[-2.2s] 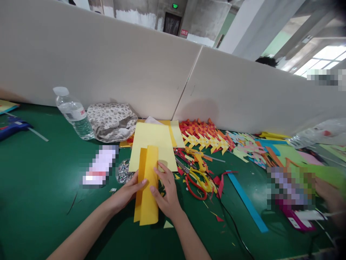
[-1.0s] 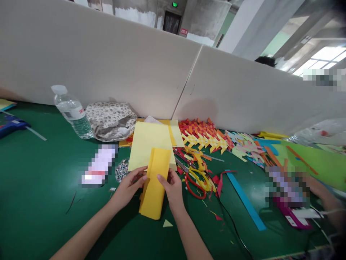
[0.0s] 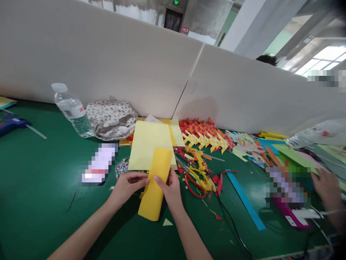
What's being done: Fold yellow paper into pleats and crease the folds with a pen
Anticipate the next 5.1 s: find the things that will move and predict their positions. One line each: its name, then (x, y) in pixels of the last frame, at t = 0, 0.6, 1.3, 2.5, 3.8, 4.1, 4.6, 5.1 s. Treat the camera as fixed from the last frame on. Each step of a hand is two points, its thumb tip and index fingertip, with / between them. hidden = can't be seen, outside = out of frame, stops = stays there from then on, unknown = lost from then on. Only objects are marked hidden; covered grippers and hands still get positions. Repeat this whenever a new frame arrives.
folded golden-yellow paper: (156, 183) (156, 183) (156, 196) (157, 199) (151, 187) (150, 180) (146, 168) (154, 161)
left hand: (151, 180)/(150, 177) (151, 181)/(149, 177) (152, 189)/(151, 185) (152, 189)/(152, 189) (146, 178)/(144, 177) (143, 174)/(142, 174) (137, 168)/(135, 166) (146, 175)/(144, 170)
right hand: (156, 176)/(161, 169) (156, 176)/(161, 168) (162, 171)/(167, 164) (168, 167)/(174, 161) (158, 175)/(163, 163) (150, 183)/(152, 173) (150, 180)/(150, 186) (160, 173)/(162, 182)

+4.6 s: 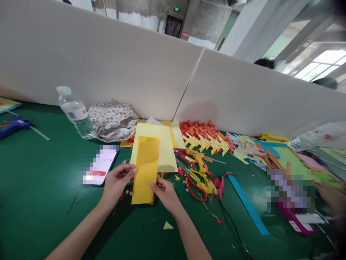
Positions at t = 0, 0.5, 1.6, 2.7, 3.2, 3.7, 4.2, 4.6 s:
folded golden-yellow paper: (146, 170) (155, 163) (154, 158) (161, 169) (160, 175) (151, 176) (157, 184) (148, 191)
left hand: (138, 170)/(136, 168) (147, 177)/(145, 173) (150, 180)/(148, 176) (153, 188)/(152, 184) (152, 188)/(150, 190) (147, 180)/(147, 186) (151, 186)/(150, 193) (150, 181)/(152, 187)
right hand: (150, 182)/(150, 188) (161, 175)/(163, 184) (160, 176)/(167, 191) (165, 175)/(158, 179) (158, 179)/(153, 183) (155, 179)/(162, 194) (161, 179)/(165, 195) (156, 181)/(159, 197)

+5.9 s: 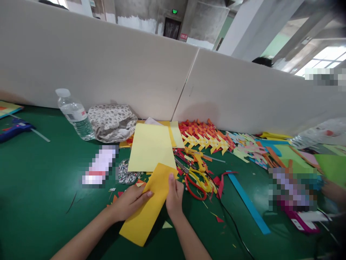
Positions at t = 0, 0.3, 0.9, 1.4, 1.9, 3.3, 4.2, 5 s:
folded golden-yellow paper: (150, 203) (151, 203) (152, 208) (154, 197) (156, 189) (165, 179) (164, 185) (169, 179)
left hand: (153, 191)/(145, 201) (154, 192)/(146, 203) (159, 210)/(161, 197) (161, 204)/(157, 202) (167, 187)/(164, 194) (164, 185)/(164, 193) (162, 179)/(165, 205) (169, 195)/(168, 193)
right hand: (171, 175)/(171, 191) (173, 171)/(174, 186) (177, 172)/(180, 186) (164, 178)/(170, 191) (162, 176)/(161, 172) (163, 178)/(168, 169) stops

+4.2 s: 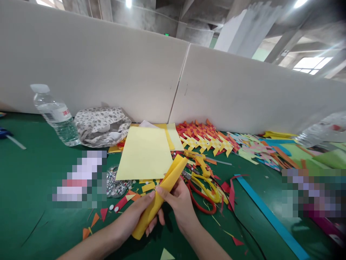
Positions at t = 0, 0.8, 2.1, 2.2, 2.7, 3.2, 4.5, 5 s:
folded golden-yellow paper: (159, 196) (166, 187) (160, 184) (166, 173) (136, 198) (133, 205) (135, 201) (140, 195)
left hand: (156, 187)/(162, 224) (167, 209)/(166, 207) (153, 181)/(157, 179) (154, 181)/(154, 176) (155, 216)/(142, 170) (153, 218)/(159, 196) (138, 188)/(151, 192) (147, 198)/(146, 186)
right hand: (158, 188)/(166, 177) (159, 188)/(166, 178) (167, 180)/(166, 175) (174, 178)/(172, 175) (155, 206)/(142, 196) (149, 210)/(146, 211) (154, 200)/(155, 188) (158, 193)/(157, 193)

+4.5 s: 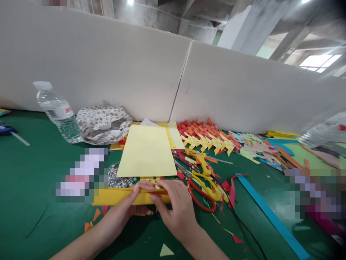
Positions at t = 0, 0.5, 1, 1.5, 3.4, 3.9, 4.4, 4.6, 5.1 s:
folded golden-yellow paper: (136, 196) (141, 191) (142, 191) (142, 191) (145, 189) (144, 192) (148, 192) (149, 192) (152, 191)
left hand: (139, 184)/(152, 188) (147, 195)/(146, 182) (147, 190)/(143, 186) (146, 189)/(142, 187) (145, 193)/(143, 189) (146, 194)/(144, 191) (151, 198)/(147, 191) (154, 199)/(149, 190) (150, 196)/(146, 187)
right hand: (154, 196)/(155, 184) (158, 190)/(158, 190) (157, 191)/(158, 192) (157, 191)/(158, 193) (165, 187)/(162, 192) (163, 189)/(160, 192) (158, 194)/(154, 190) (159, 195)/(155, 189) (162, 190)/(157, 189)

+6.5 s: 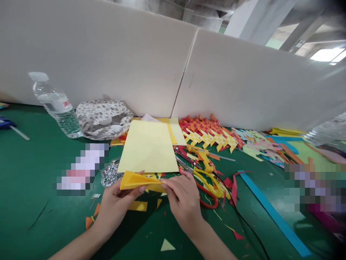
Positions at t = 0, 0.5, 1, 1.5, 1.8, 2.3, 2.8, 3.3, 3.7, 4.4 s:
folded golden-yellow paper: (157, 185) (159, 185) (161, 182) (162, 184) (163, 183) (161, 188) (160, 199) (156, 203) (161, 197) (168, 191)
left hand: (144, 185)/(143, 178) (146, 185)/(144, 182) (143, 181)/(144, 182) (135, 176)/(143, 177) (136, 175)/(140, 171) (141, 180)/(141, 175) (143, 184)/(146, 191) (154, 192)/(153, 205) (165, 212)/(164, 227) (167, 216)/(162, 239)
right hand: (168, 183)/(162, 184) (168, 181)/(163, 181) (169, 181)/(164, 181) (169, 180)/(165, 181) (169, 181)/(165, 182) (167, 188)/(168, 192) (162, 192)/(168, 202) (155, 188)/(160, 199) (163, 184)/(165, 195) (175, 180)/(173, 191)

